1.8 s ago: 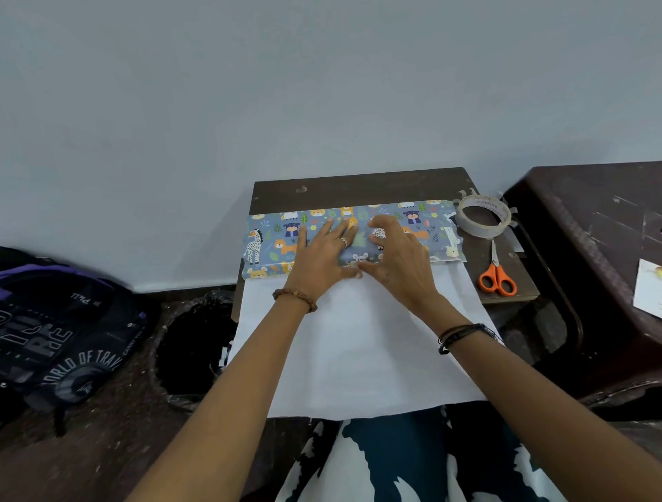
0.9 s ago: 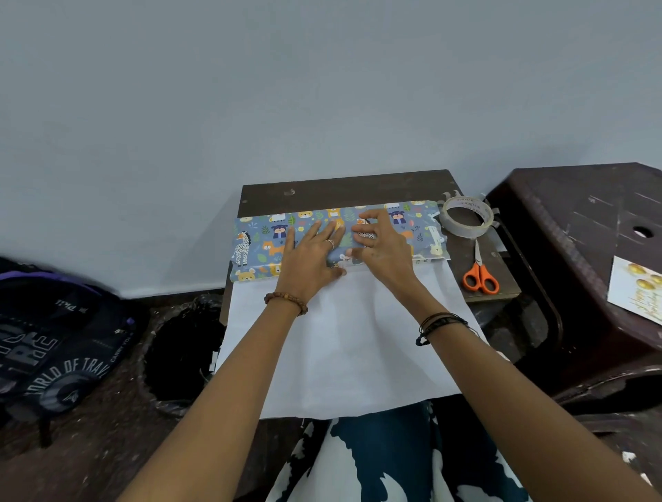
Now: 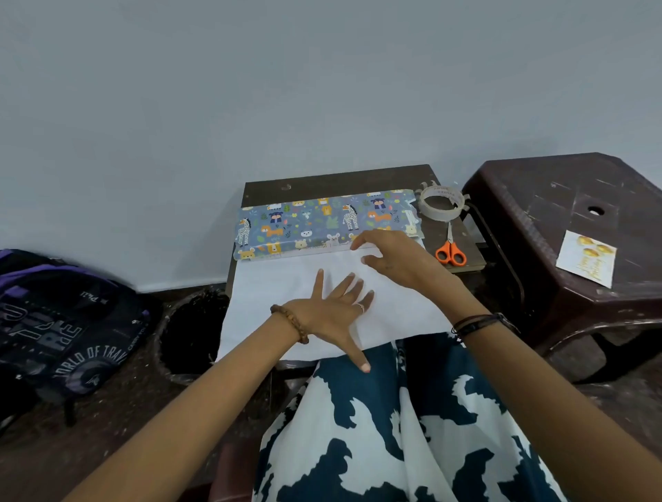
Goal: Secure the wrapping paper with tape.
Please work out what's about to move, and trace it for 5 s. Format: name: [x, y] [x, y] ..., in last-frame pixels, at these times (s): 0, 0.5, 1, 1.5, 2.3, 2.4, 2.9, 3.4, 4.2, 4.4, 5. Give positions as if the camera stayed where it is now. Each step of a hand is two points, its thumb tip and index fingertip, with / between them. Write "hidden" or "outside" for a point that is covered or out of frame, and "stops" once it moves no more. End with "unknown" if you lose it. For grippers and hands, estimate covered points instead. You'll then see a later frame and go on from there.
box in blue animal-print wrapping paper: [328, 232] [331, 239] [322, 202] [327, 202] [325, 218] [326, 220] [330, 220] [336, 186] [308, 159] [326, 212] [331, 225]
left hand: [366, 363]/[372, 290] [353, 236]/[346, 229] [332, 125]/[335, 130] [334, 135]/[339, 133] [323, 244]/[300, 244] [319, 236]/[300, 244] [318, 224]/[304, 227] [307, 184]/[309, 188] [306, 184]/[312, 178] [287, 221]/[314, 218] [379, 268]/[369, 246]
right hand: [364, 252]/[354, 244] [375, 209]/[375, 205] [353, 232]/[352, 229] [341, 235]/[342, 221] [321, 217]/[321, 193] [319, 219]/[322, 194] [336, 229]/[342, 194] [365, 200]/[362, 199] [368, 198]/[364, 179] [378, 240]/[361, 222] [411, 238]/[407, 218]

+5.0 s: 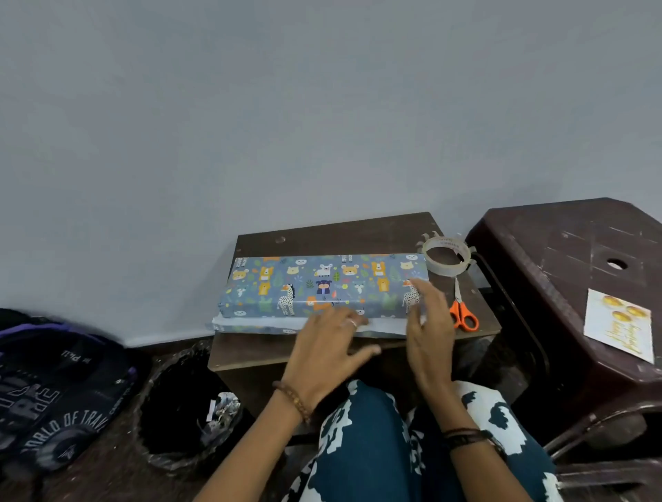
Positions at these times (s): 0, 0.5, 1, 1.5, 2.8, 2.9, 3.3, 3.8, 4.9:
left hand: [380, 339]/[369, 310] [372, 367]/[381, 354] [375, 376]/[388, 360] [336, 345]/[354, 319] [337, 344]/[343, 337] [337, 342]/[345, 335] [349, 343]/[345, 344] [218, 339]/[210, 331] [233, 329]/[217, 324]
right hand: [415, 300]/[410, 277] [424, 294]/[440, 273] [423, 294]/[436, 271] [378, 302]/[367, 282] [341, 316]/[333, 298] stops

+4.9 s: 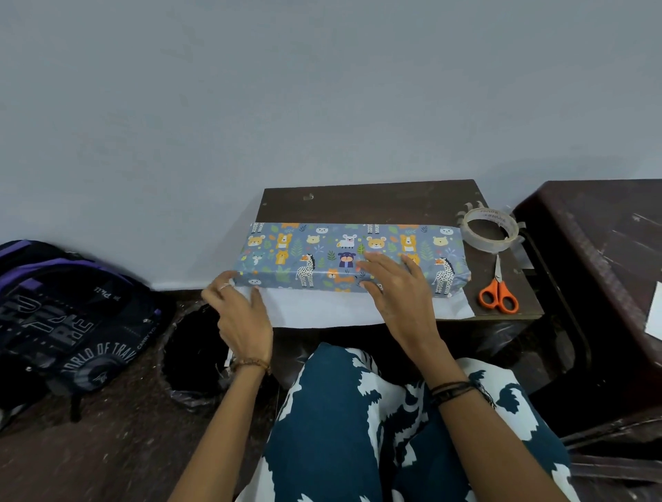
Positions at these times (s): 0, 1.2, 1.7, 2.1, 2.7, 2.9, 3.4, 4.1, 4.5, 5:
left hand: [255, 284]/[240, 278] [347, 304]/[352, 302] [341, 264]/[337, 267] [341, 261]/[340, 263] [345, 283]/[346, 286] [347, 289]/[344, 297] [346, 291]/[346, 293] [347, 254]/[347, 252] [345, 256]/[347, 259] [349, 248]/[334, 248]
right hand: [368, 280]/[360, 263] [372, 279]/[375, 258] [382, 266]/[388, 269] [384, 260]/[387, 264] [370, 272]/[371, 274] [367, 274]/[365, 260] [361, 272]/[362, 247] [370, 253]/[369, 251] [366, 260]/[373, 211] [362, 254]/[383, 250]

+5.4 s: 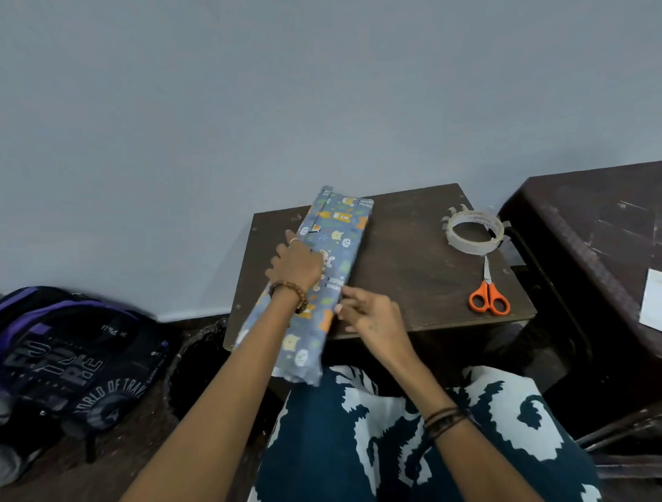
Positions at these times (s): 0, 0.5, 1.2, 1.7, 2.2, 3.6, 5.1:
box in blue animal-print wrapping paper: [313, 279] [343, 296] [341, 299] [341, 298] [343, 298] [341, 297] [333, 297]
roll of clear tape: [475, 232] [475, 232] [475, 232] [475, 232] [475, 232] [475, 232] [461, 222]
left hand: [317, 251]/[286, 231] [343, 262]/[345, 255] [325, 289]/[328, 281] [334, 282]/[335, 262] [336, 292]/[334, 271] [342, 284]/[331, 272] [343, 278]/[338, 265]
right hand: [336, 306]/[329, 289] [337, 315]/[319, 312] [359, 280]/[365, 261] [360, 270]/[362, 273] [347, 267]/[344, 253] [355, 272]/[343, 270] [445, 221]/[451, 237]

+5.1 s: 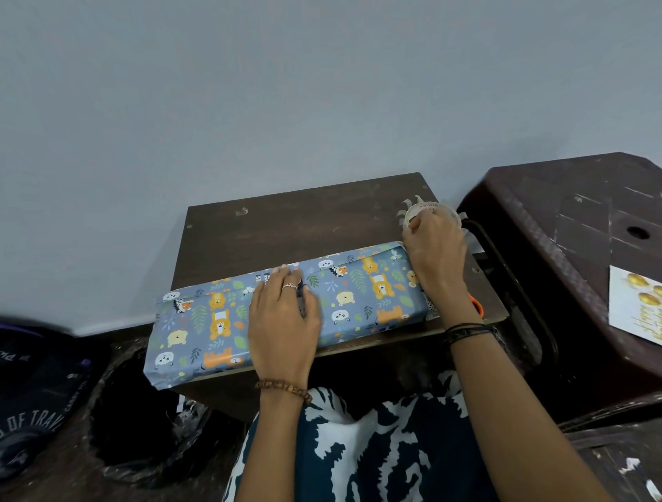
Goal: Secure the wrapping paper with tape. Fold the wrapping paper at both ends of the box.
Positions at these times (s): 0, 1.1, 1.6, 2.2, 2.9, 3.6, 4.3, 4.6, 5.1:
box in blue animal-print wrapping paper: [292, 312] [295, 310] [297, 310] [305, 307] [305, 307] [307, 306] [306, 308] [309, 280] [296, 257]
roll of clear tape: [431, 218] [415, 213] stops
small piece of clear tape: hidden hidden [386, 206] [301, 265] [299, 268] [305, 267] hidden hidden hidden
left hand: [303, 290]/[296, 272] [305, 286]/[298, 273] [301, 293]/[298, 279] [294, 297]/[268, 260] [297, 298]/[294, 283] [301, 296]/[303, 291] [319, 321]/[327, 335] [323, 339]/[310, 324] [326, 305]/[273, 273]
right hand: [414, 217]/[419, 234] [418, 228]/[420, 241] [390, 203]/[389, 205] [301, 266]/[300, 265] [297, 267]/[295, 252] [313, 242]/[316, 220] [328, 255]/[346, 250] [343, 240]/[364, 240] [364, 274]/[351, 262]

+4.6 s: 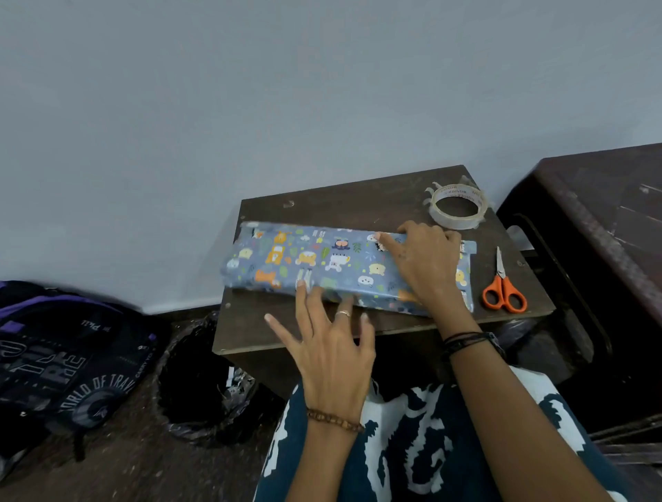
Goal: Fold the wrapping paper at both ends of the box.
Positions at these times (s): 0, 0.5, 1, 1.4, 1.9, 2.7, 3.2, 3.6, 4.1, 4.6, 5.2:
box in blue animal-print wrapping paper: [349, 265] [338, 242] [342, 245] [344, 246] [342, 248] [337, 250] [338, 247] stops
left hand: [361, 319]/[349, 306] [365, 286]/[317, 256] [335, 321]/[321, 301] [327, 336]/[324, 302] [327, 330]/[319, 335] [302, 334]/[313, 331] [320, 326]/[313, 320] [321, 322]/[319, 305] [321, 321]/[326, 316] [319, 320]/[325, 322] [324, 322]/[329, 318]
right hand: [383, 228]/[403, 230] [402, 262]/[389, 250] [379, 319]/[389, 275] [409, 316]/[398, 283] [395, 306]/[404, 300] [408, 309]/[404, 291] [400, 306]/[395, 277] [402, 304]/[397, 280] [398, 303]/[392, 285] [397, 303]/[392, 306] [388, 304]/[390, 287]

